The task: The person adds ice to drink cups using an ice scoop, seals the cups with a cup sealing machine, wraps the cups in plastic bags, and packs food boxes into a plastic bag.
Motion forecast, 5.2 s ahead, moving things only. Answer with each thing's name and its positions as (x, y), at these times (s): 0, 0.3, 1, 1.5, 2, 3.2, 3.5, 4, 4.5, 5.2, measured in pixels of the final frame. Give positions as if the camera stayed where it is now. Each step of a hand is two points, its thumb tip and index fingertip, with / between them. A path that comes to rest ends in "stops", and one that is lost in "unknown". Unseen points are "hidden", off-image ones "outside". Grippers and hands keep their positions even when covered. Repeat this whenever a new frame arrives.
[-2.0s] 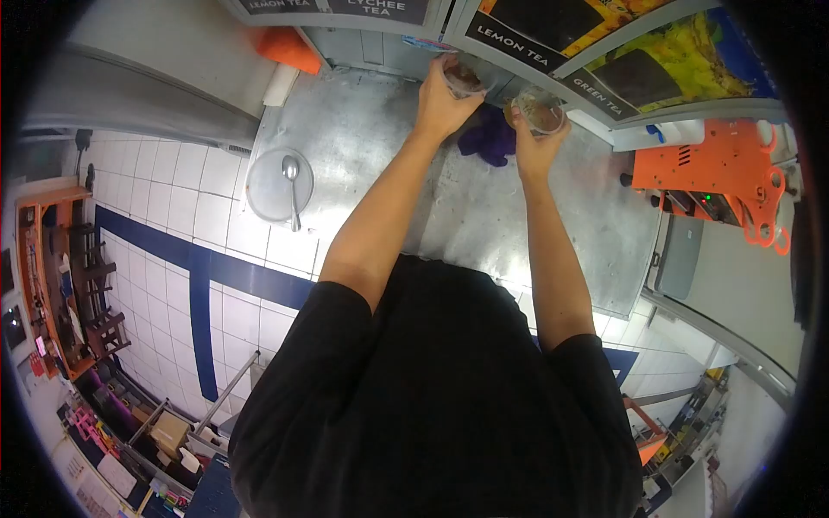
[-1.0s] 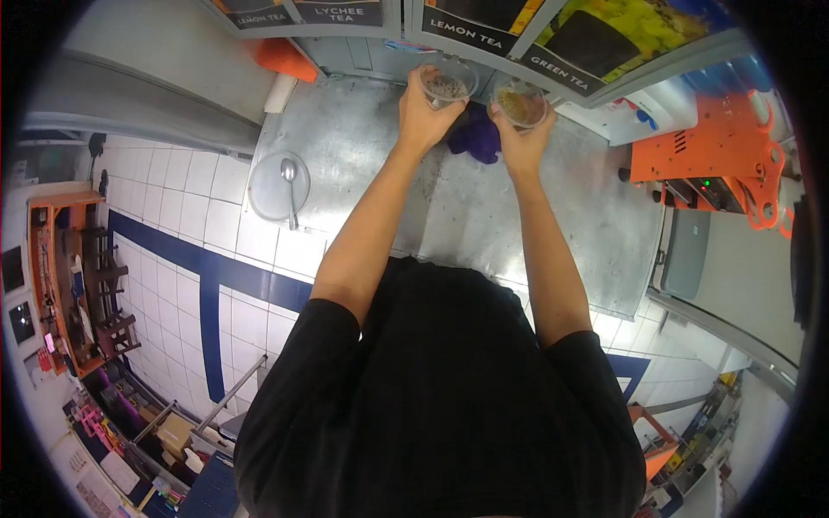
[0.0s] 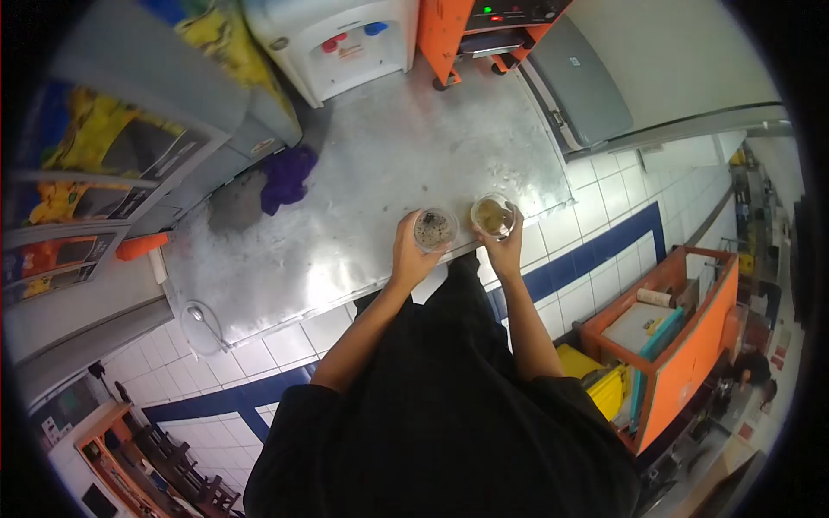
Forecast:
plastic cup of brown tea: (434, 229) (465, 201) stops
plastic cup of yellow-green tea: (492, 216) (521, 188) (516, 189) (516, 189) (516, 189) (516, 189) (516, 189) (525, 178) (522, 175) (544, 134)
gray cooler lid with white underside: (580, 80) (580, 80) (589, 67) (633, 46) stops
metal ice scoop: hidden hidden (563, 107) (563, 107) (558, 102) (550, 94) (555, 102) (573, 113) (587, 94) (576, 101)
left hand: (447, 243)/(421, 210) (495, 209)/(453, 186) (506, 237)/(492, 231) (539, 216)/(510, 202) (549, 202)/(514, 203) (540, 194)/(517, 198) (532, 192)/(513, 195) (546, 183)/(516, 184) (533, 160)/(503, 178) (556, 134)/(529, 127)
right hand: (475, 230)/(508, 204) (526, 202)/(542, 172) (590, 102)/(595, 83) (613, 87)/(619, 95) (565, 112)/(570, 114) (558, 98)/(545, 88) (559, 99)/(546, 91) (580, 107)/(566, 106) (592, 93)/(587, 93) (588, 95)/(572, 81)

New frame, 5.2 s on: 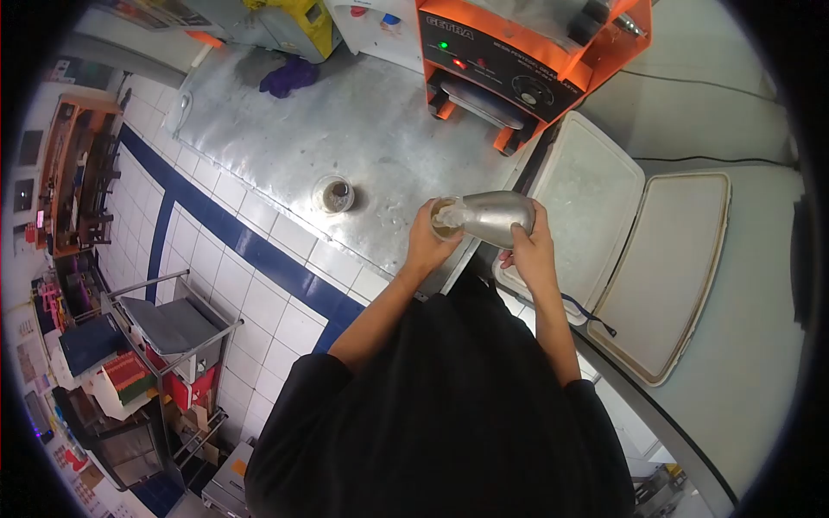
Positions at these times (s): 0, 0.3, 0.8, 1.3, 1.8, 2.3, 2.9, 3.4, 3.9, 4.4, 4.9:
plastic cup of yellow-green tea: (448, 219) (447, 220) (444, 222) (445, 236) (438, 231) (455, 215) (465, 217) (466, 219) (443, 214) (451, 215) (443, 204)
metal ice scoop: (497, 218) (572, 227) (545, 235) (537, 233) (552, 246) (587, 255) (561, 243) (525, 224) (549, 227) (497, 243) (536, 212)
left hand: (462, 232)/(440, 199) (464, 230)/(441, 201) (465, 240)/(436, 213) (468, 246)/(440, 220) (462, 239)/(431, 214) (478, 230)/(452, 197) (482, 230)/(456, 197) (481, 235)/(456, 198) (458, 230)/(437, 199) (464, 228)/(439, 195) (460, 217)/(431, 186)
right hand: (517, 226)/(525, 202) (586, 237)/(587, 225) (554, 243)/(554, 231) (547, 233)/(543, 215) (562, 249)/(557, 239) (594, 264)/(594, 262) (574, 253)/(572, 251) (551, 230)/(553, 207) (568, 233)/(570, 224) (524, 235)/(520, 219) (560, 215)/(561, 201)

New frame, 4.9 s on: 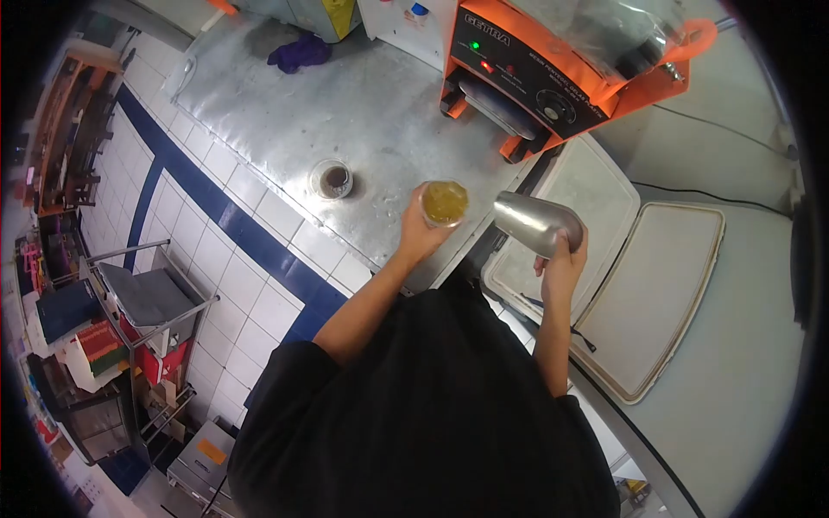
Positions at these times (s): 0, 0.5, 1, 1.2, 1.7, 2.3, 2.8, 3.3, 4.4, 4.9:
plastic cup of brown tea: (333, 180) (333, 180) (333, 180) (333, 180) (333, 180) (333, 180) (333, 180) (333, 185) (454, 227) (443, 227)
plastic cup of yellow-green tea: (444, 203) (397, 145) stops
metal ice scoop: (539, 224) (588, 255) (554, 205) (533, 242) (535, 230) (525, 243) (531, 253) (531, 261) (500, 230) (564, 237)
left hand: (460, 218)/(435, 184) (424, 158)/(387, 141) (346, 249)/(331, 244) (346, 239)/(329, 236) (341, 249)/(324, 247) (358, 242)/(349, 237) (352, 223)/(325, 215) (366, 183)/(319, 180) (464, 239)/(454, 202) (459, 240)/(444, 207)
right hand: (561, 230)/(563, 216) (595, 273)/(604, 264) (564, 220)/(571, 202) (546, 239)/(546, 224) (545, 236)/(548, 218) (539, 243)/(536, 228) (542, 256)/(535, 243) (540, 264)/(539, 261) (522, 242)/(526, 223) (577, 250)/(579, 240)

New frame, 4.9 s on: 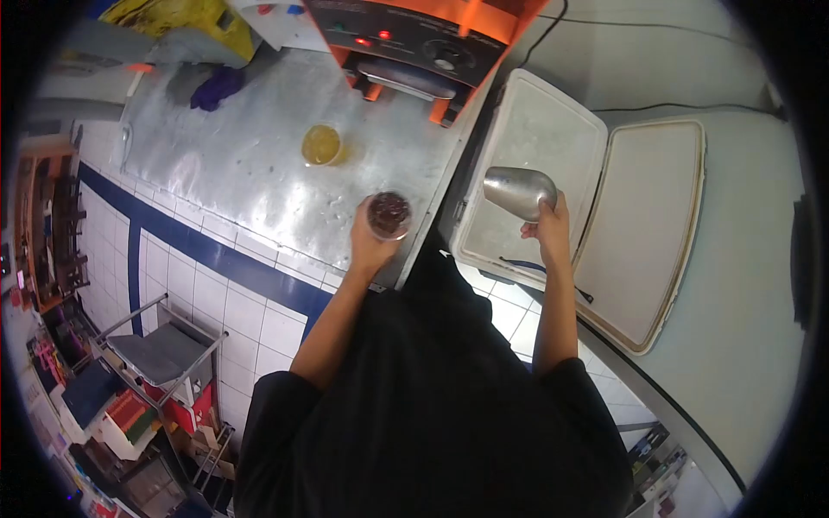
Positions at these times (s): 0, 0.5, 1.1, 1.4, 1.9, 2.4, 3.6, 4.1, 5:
plastic cup of brown tea: (387, 216) (370, 234) (379, 229) (396, 225) (400, 221) (387, 225) (320, 208) (319, 207) (234, 257)
gray cooler lid with white underside: (645, 229) (645, 229) (645, 229) (645, 229) (645, 229) (645, 229) (642, 225) (560, 191) (542, 194)
metal ice scoop: (521, 192) (490, 209) (518, 224) (536, 225) (455, 216) (460, 216) (457, 218) (457, 218) hidden
left hand: (407, 226)/(382, 196) (396, 239)/(363, 214) (404, 239)/(372, 212) (416, 236)/(389, 204) (418, 234)/(393, 196) (408, 237)/(381, 202) (338, 233)/(280, 204) (335, 227)/(295, 173) (253, 267)/(193, 240)
right hand: (540, 202)/(541, 190) (501, 205)/(497, 194) (534, 229)/(527, 221) (554, 230)/(549, 219) (487, 208)/(480, 193) (485, 215)/(487, 210) (659, 289)/(680, 307) (474, 219)/(516, 194) (331, 128)/(365, 102)

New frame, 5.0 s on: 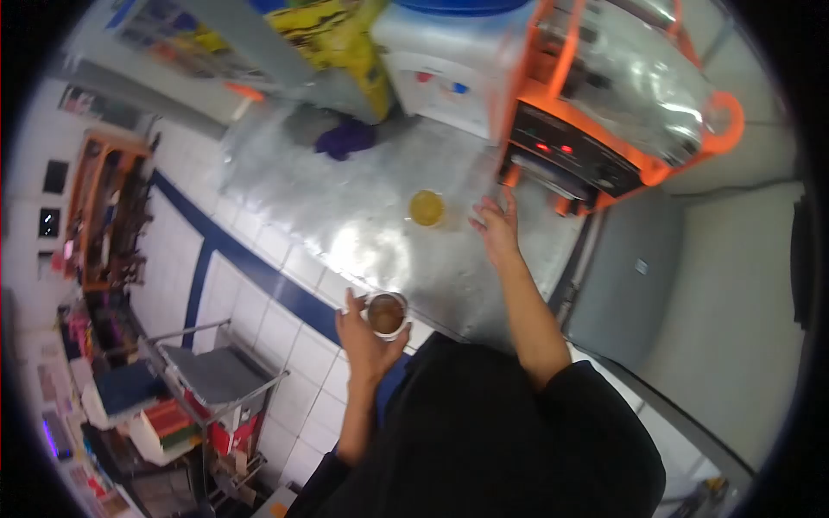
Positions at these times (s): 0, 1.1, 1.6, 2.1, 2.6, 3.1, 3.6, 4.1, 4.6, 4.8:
plastic cup of brown tea: (385, 313) (546, 205) (540, 200) (540, 200) (540, 200) (540, 200) (540, 200) (540, 200) (546, 168) hidden
metal sliding cup tray of the sealer: (549, 180) (549, 180) (532, 225) (535, 220) (536, 220) (537, 218) (532, 219) (540, 206) (547, 184) (553, 174)
sealing film roll with orange holders: (641, 97) (641, 97) (641, 97) (637, 79) (633, 81) (629, 81) (642, 79) (626, 80) (615, 75) (605, 74)
left hand: (407, 326)/(348, 291) (561, 233)/(551, 162) (490, 252)/(459, 242) (503, 264)/(504, 264) (505, 263)/(504, 265) (509, 262)/(506, 265) (505, 263)/(504, 266) (516, 248)/(514, 251) (530, 212)/(528, 217) (539, 189)/(538, 195)
right hand: (481, 209)/(506, 188) (514, 332)/(516, 294) unknown

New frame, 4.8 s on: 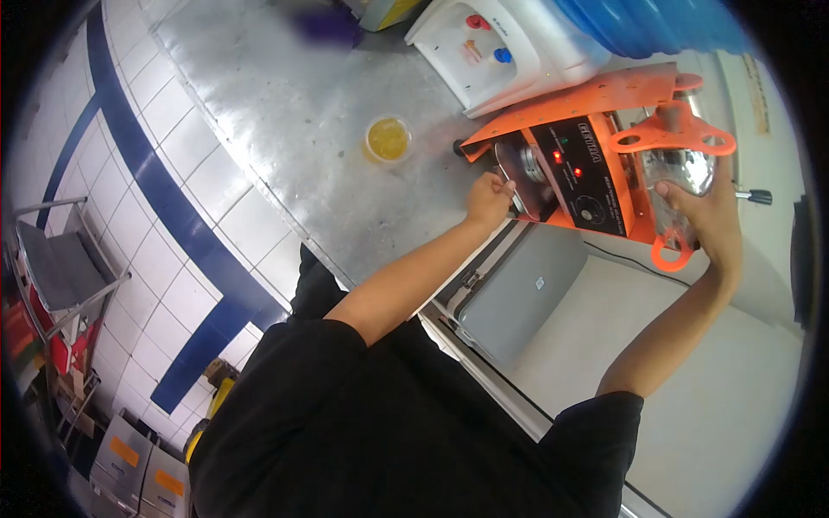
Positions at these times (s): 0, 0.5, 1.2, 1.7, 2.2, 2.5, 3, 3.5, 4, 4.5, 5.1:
plastic cup of brown tea: hidden hidden hidden hidden hidden hidden hidden hidden (508, 200) (543, 208) (287, 135)
metal sliding cup tray of the sealer: (525, 176) (523, 176) (550, 202) (550, 202) (550, 202) (550, 202) (550, 202) (545, 198) (501, 219) (496, 214) (496, 214)
sealing film roll with orange holders: (677, 171) (680, 171) (691, 197) stops
sealer lever with black grip: (754, 197) (754, 197) (754, 197) (750, 217) (639, 323) (721, 317) (749, 261) (755, 218) stops
left hand: (513, 182)/(506, 186) (519, 175)/(512, 181) (732, 220)/(720, 189) (668, 229)/(732, 206) (672, 209)/(725, 188) (674, 207)/(728, 193) (674, 213)/(728, 201) (672, 214)/(723, 201) (671, 219)/(721, 207) (524, 232)/(559, 186) (297, 153)/(288, 85)
right hand: (664, 182)/(692, 131) (666, 188)/(704, 136) (745, 301)/(758, 289) unknown

